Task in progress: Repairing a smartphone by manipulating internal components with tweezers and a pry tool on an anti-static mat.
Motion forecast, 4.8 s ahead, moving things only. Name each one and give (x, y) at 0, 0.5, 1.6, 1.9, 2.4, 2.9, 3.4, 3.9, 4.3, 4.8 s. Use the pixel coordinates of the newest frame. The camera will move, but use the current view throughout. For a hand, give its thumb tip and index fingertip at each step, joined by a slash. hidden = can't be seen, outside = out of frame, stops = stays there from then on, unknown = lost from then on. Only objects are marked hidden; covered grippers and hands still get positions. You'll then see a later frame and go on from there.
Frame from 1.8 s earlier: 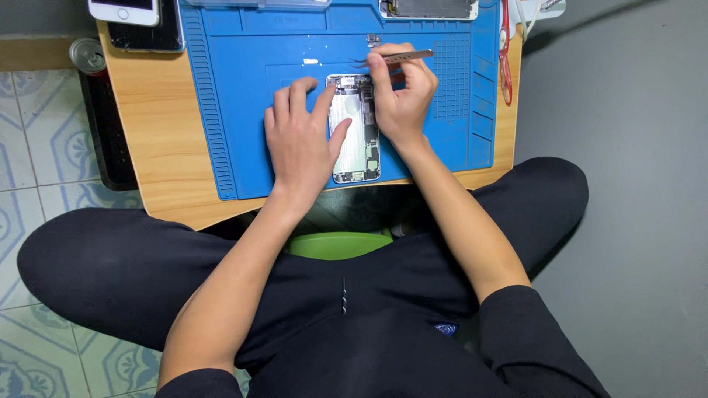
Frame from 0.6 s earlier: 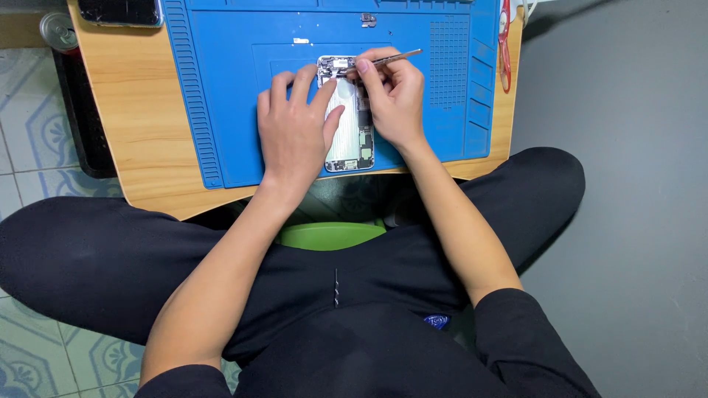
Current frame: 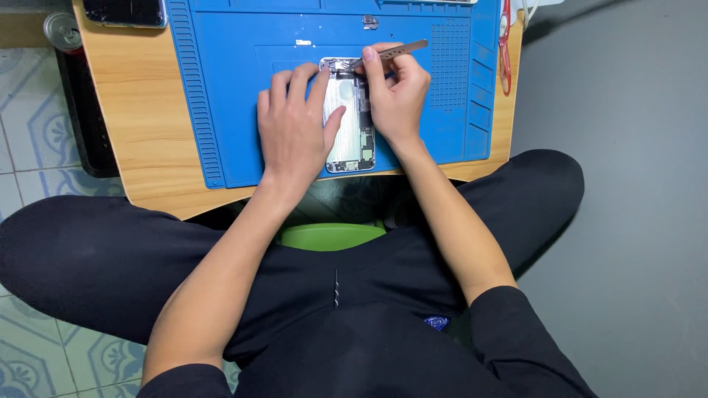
metal tweezers: (387, 55) (386, 50) (396, 52) (399, 55) (402, 60) (407, 67) (399, 58) (392, 56) (368, 15) (361, 11)
small black component with thin cable: (334, 66) (333, 64) (340, 59) (343, 58) (349, 56) (357, 55) (347, 42) (339, 42) (311, 13) (308, 20)
left hand: (342, 105)/(326, 69) (342, 106)/(327, 71) (344, 109)/(332, 67) (345, 110)/(336, 68) (347, 115)/(340, 64) (345, 117)/(345, 60) (349, 117)/(341, 66) (350, 117)/(341, 69) (331, 82)/(298, 48) (327, 71)/(293, 34)
right hand: (369, 51)/(365, 53) (363, 49)/(360, 53) (378, 47)/(369, 55) (381, 48)/(371, 55) (386, 52)/(378, 58) (395, 56)/(385, 58) (391, 46)/(375, 50) (381, 44)/(363, 50) (353, 5)/(339, 18) (342, 1)/(335, 15)

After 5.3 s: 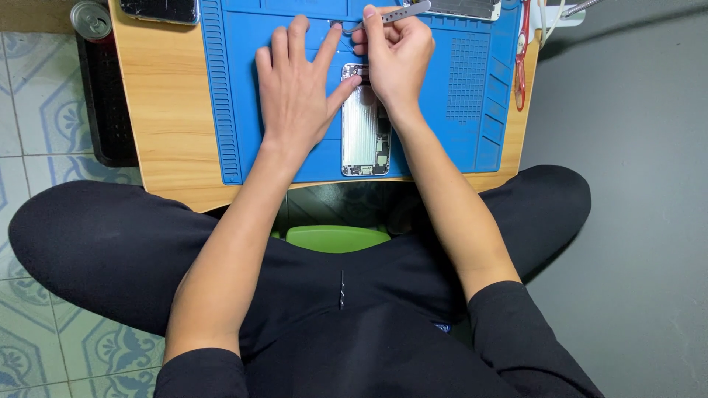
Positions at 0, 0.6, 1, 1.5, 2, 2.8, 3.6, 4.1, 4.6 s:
metal tweezers: (389, 18) (382, 48) (378, 48) (369, 40) (375, 27) (377, 41) (384, 36) stops
left hand: (359, 74)/(335, 23) (361, 73)/(334, 23) (361, 76)/(335, 24) (361, 76)/(335, 25) (362, 74)/(335, 25) (361, 73)/(334, 24) (344, 50)/(335, 26) stops
right hand: (371, 7)/(363, 19) (367, 43)/(364, 47) (365, 44)/(363, 46) (357, 37)/(360, 43) (364, 24)/(366, 29) (363, 38)/(363, 39) (369, 32)/(364, 49) (368, 29)/(364, 47) (363, 31)/(358, 41)

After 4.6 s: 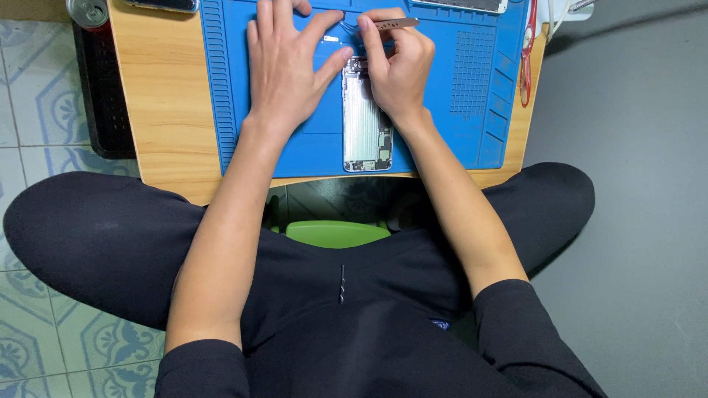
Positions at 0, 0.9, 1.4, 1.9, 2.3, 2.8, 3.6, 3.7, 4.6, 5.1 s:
metal tweezers: (382, 25) (384, 23) (380, 21) (382, 18) (385, 20) (385, 21) (439, 36) (453, 57) (471, 73) (473, 75)
left hand: (348, 44)/(337, 15) (344, 48)/(323, 26) (346, 49)/(324, 19) (347, 51)/(326, 20) (347, 51)/(328, 21) (348, 51)/(328, 19) (356, 92)/(337, 53) (368, 114)/(351, 78) (349, 119)/(348, 83) (362, 110)/(348, 65)
right hand: (366, 20)/(361, 30) (368, 18)/(362, 27) (364, 19)/(359, 27) (368, 15)/(362, 23) (369, 16)/(362, 26) (371, 16)/(366, 31) (414, 23)/(407, 18) (426, 49)/(427, 31) (461, 77)/(466, 66) outside

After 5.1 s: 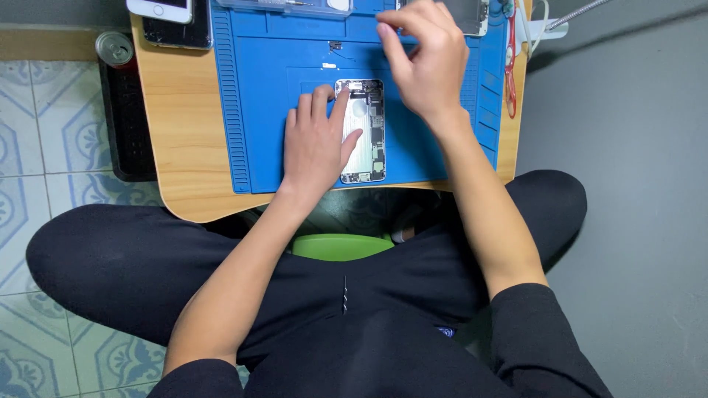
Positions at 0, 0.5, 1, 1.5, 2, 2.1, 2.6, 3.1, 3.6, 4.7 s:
blue-handled precision screwdriver: hidden hidden hidden (391, 52) (371, 59) (364, 60) (358, 64) (355, 67) (352, 66) (355, 60)
left hand: (360, 129)/(344, 89) (359, 132)/(346, 94) (362, 133)/(347, 95) (362, 133)/(348, 96) (367, 131)/(345, 93) (369, 131)/(345, 89) (371, 131)/(345, 86) (370, 136)/(343, 95) (342, 138)/(348, 122) (338, 139)/(347, 125)

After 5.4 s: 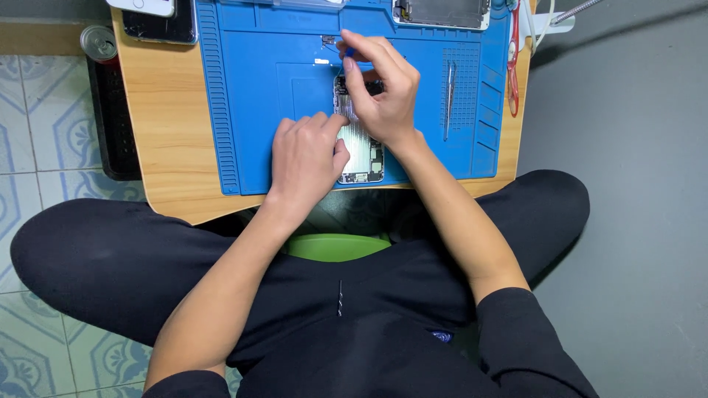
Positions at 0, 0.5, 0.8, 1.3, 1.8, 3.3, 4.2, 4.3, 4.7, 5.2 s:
blue-handled precision screwdriver: (347, 56) (357, 49) (353, 51) (318, 51) (320, 50) (393, 21) (376, 21) (377, 19) outside hidden
left hand: (333, 139)/(341, 127) (347, 143)/(347, 123) (330, 105)/(324, 87) (298, 72)/(289, 51) (297, 67)/(294, 41) (302, 70)/(293, 41) (298, 74)/(305, 43) (302, 77)/(305, 46) (310, 103)/(304, 64) (316, 109)/(307, 69)
right hand: (349, 58)/(343, 34) (353, 55)/(362, 24) (344, 50)/(356, 51) (321, 50)/(318, 46) (322, 50)/(322, 45) (392, 22)/(386, 7) (381, 29)/(377, 12) (381, 27)/(378, 11) outside outside

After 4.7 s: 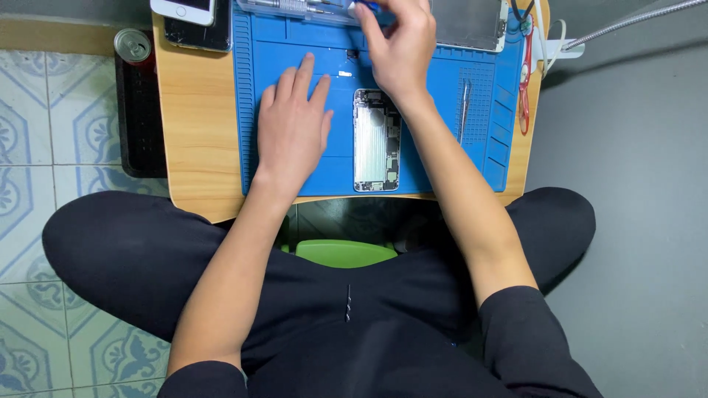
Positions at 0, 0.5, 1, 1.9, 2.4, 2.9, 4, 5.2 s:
metal tweezers: (464, 111) (464, 111) (464, 103) (397, 105) (395, 107) (394, 106) (362, 64) (487, 95)
tiny silver bracket: hidden hidden hidden (369, 92) (367, 92) (365, 92) (334, 46) (336, 44)
left hand: (329, 111)/(326, 73) (334, 116)/(328, 78) (362, 117)/(332, 137) (365, 129)/(348, 104) (365, 130)/(348, 105) (364, 129)/(348, 105) (364, 131)/(348, 106) (365, 130)/(351, 101)
right hand: (360, 4)/(364, 1) outside (453, 79)/(469, 90) (386, 98)/(384, 93) (382, 98)/(379, 95) (382, 97)/(379, 95) (355, 53)/(352, 51) (485, 94)/(486, 86)

